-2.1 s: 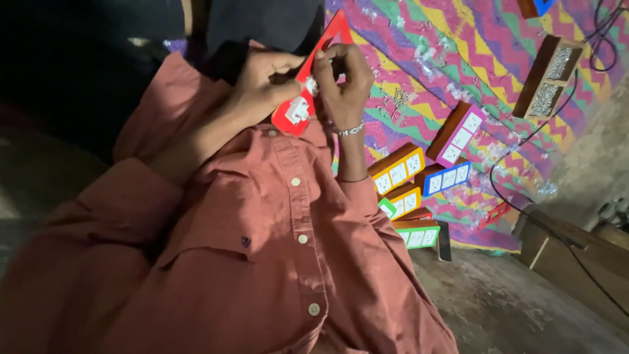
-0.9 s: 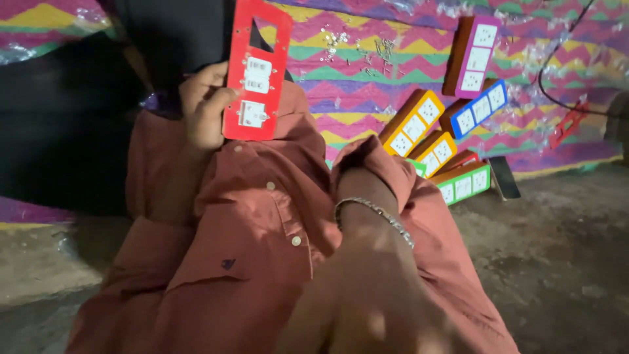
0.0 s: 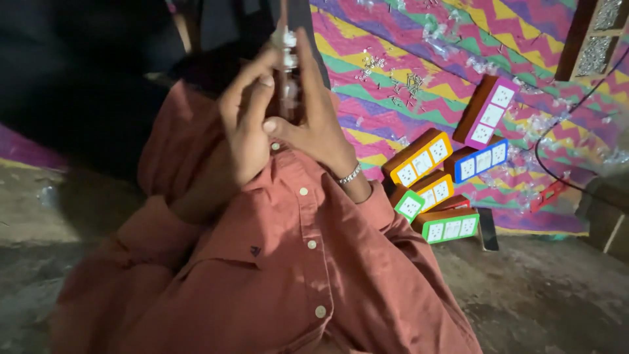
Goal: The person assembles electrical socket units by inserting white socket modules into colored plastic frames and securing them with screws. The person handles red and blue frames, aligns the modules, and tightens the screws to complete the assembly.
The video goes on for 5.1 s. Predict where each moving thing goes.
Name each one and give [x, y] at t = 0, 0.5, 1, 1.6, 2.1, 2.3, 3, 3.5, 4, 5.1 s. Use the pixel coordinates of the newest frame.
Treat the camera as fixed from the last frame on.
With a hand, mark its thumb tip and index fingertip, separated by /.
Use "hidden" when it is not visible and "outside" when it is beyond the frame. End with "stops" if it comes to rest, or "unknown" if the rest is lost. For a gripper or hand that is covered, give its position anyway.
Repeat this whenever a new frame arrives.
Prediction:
red plastic socket frame: [286, 54] [286, 69] [288, 61] [272, 65] [251, 88] [258, 79] [266, 73] [255, 73] [241, 79] [258, 103]
white five-pin socket module: hidden hidden hidden hidden hidden outside [358, 23] [292, 73] [279, 79] [293, 101]
left hand: [257, 78]/[267, 56] [279, 79]/[274, 44] [279, 87]/[287, 71] [250, 67]/[253, 38] [251, 90]/[248, 59] [266, 91]/[252, 48] [273, 97]/[258, 31] [287, 97]/[253, 38] [270, 94]/[246, 58] [284, 120]/[245, 94]
right hand: [258, 124]/[300, 38] [317, 96]/[303, 73] [333, 75]/[306, 61] [321, 90]/[318, 67] outside outside [355, 52]/outside [320, 101]/[324, 58] [285, 107]/[301, 78] [298, 116]/[312, 102]

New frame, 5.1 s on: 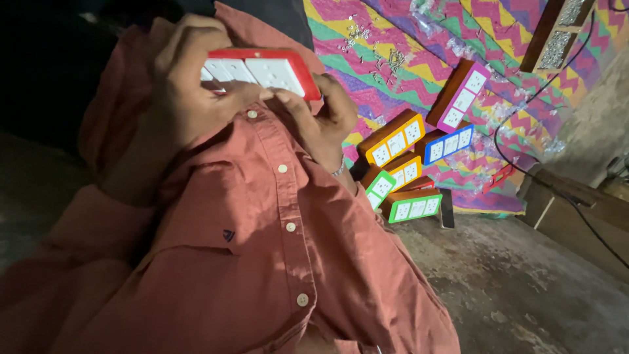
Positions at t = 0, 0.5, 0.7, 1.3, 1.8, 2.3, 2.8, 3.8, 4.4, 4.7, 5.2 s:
red plastic socket frame: [238, 75] [244, 66] [251, 66] [258, 73] [263, 71] [263, 70] [265, 69] [258, 74] [251, 62] [236, 47] [225, 32]
white five-pin socket module: [276, 76] [285, 65] [290, 66] [295, 76] [301, 74] [301, 70] [301, 62] [289, 78] [297, 70] [264, 31] outside
small metal screw: hidden hidden hidden hidden hidden [346, 69] [300, 63] hidden hidden hidden hidden
left hand: [266, 96]/[223, 63] [263, 79]/[237, 58] [265, 79]/[244, 52] [267, 77]/[253, 56] [278, 76]/[259, 44] [279, 72]/[258, 46] [283, 72]/[265, 44] [278, 74]/[259, 50] [278, 101]/[290, 42] [267, 77]/[255, 8] outside
right hand: [281, 93]/[297, 78] [369, 63]/[372, 59] [371, 67]/[377, 61] [383, 62]/[390, 56] [382, 55]/[387, 56] [350, 73]/[354, 72] [300, 72]/[307, 69] [292, 72]/[305, 51] [323, 53]/[323, 38] [374, 25]/[367, 15] [349, 21]/[355, 14]

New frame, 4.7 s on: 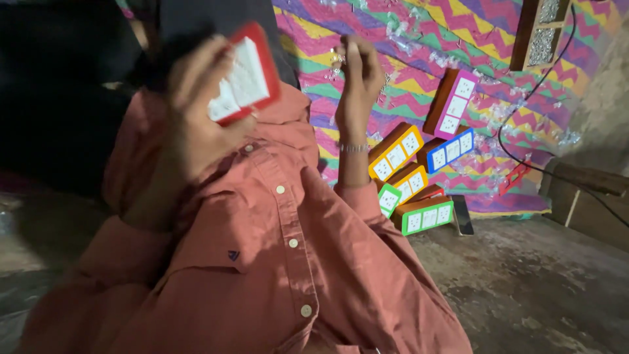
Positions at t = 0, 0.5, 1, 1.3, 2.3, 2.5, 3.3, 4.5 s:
red plastic socket frame: [226, 88] [214, 78] [245, 83] [258, 90] [253, 94] [252, 95] stops
white five-pin socket module: [248, 72] [198, 38] [240, 43] [257, 55] [251, 55] [251, 57] [249, 57] [250, 62]
small metal screw: hidden hidden [260, 43] [275, 56] hidden hidden hidden hidden
small metal nut: hidden hidden [336, 47] [286, 52] [267, 53] [266, 54] [264, 57] [269, 64]
left hand: [257, 110]/[237, 55] [155, 56]/[224, 38] [205, 64]/[258, 52] [224, 70]/[273, 70] [227, 70]/[266, 74] [226, 71]/[266, 77] [223, 68]/[262, 68] [234, 83]/[269, 84]
right hand: [350, 52]/[343, 44] [331, 51]/[336, 45] [336, 51]/[335, 48] [293, 61]/[291, 56] [273, 56]/[269, 49] [272, 57]/[268, 50] [271, 56]/[272, 51] [276, 71]/[277, 60]

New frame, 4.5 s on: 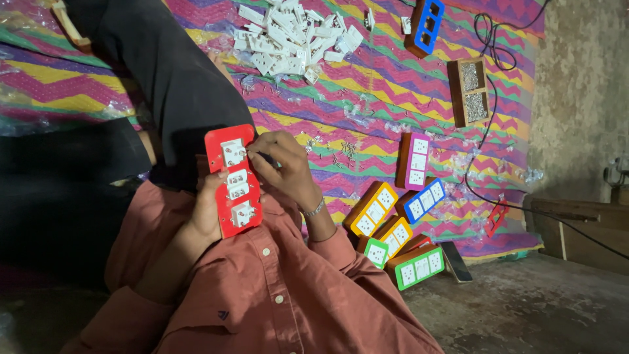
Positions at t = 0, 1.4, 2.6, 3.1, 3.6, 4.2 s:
right hand: [253, 156]/[253, 148] [257, 156]/[255, 147] [252, 156]/[257, 150] [266, 170]/[256, 145] stops

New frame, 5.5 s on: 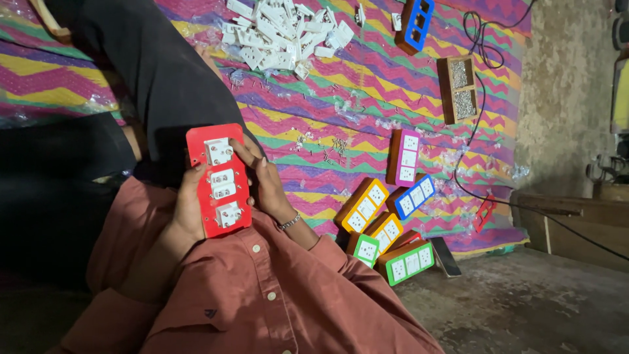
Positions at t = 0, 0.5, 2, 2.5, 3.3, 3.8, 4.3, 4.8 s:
red plastic socket frame: [220, 180] [214, 178] [203, 168] stops
white five-pin socket module: [218, 151] [211, 149] [234, 157] [231, 159] [235, 155] [240, 155] [240, 153] [235, 154]
small metal screw: hidden hidden hidden hidden [246, 153] [250, 162] [242, 169] hidden
left hand: [199, 163]/[238, 161] [187, 160]/[227, 154] [229, 179]/[218, 146] [223, 177]/[216, 153] [235, 175]/[225, 147] [236, 174]/[227, 144] [235, 171]/[228, 145] [240, 189]/[242, 158]
right hand: [263, 155]/[234, 141] [261, 169]/[241, 152] [316, 150]/[322, 146] [318, 144]/[321, 143] [253, 158]/[252, 153] [257, 166]/[257, 164] [246, 175]/[246, 171] [284, 161]/[286, 153]

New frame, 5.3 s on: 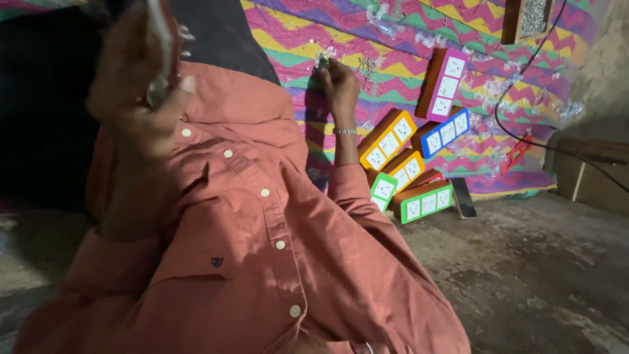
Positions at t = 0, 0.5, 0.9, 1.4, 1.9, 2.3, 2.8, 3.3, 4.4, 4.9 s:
red plastic socket frame: [165, 49] [226, 84] [238, 75] [242, 74] [244, 77] [239, 79] stops
white five-pin socket module: [233, 59] [227, 44] [243, 37] [247, 35] [249, 39] [243, 37] hidden hidden hidden hidden
small metal nut: hidden hidden hidden [313, 36] [239, 39] [233, 30] hidden hidden hidden hidden
left hand: [195, 78]/[175, 34] [191, 69]/[215, 43] [225, 67]/[229, 41] [231, 68]/[233, 38] [239, 63]/[241, 39] [235, 66]/[236, 44] [231, 66]/[234, 46] stops
right hand: [320, 67]/[327, 61] [314, 59]/[319, 58] [316, 61]/[319, 58] [317, 37]/[318, 39] [250, 35]/[243, 32] [235, 32]/[237, 32] [238, 44]/[237, 27] [235, 42]/[242, 35] [234, 43]/[233, 31] [227, 35]/[238, 29]

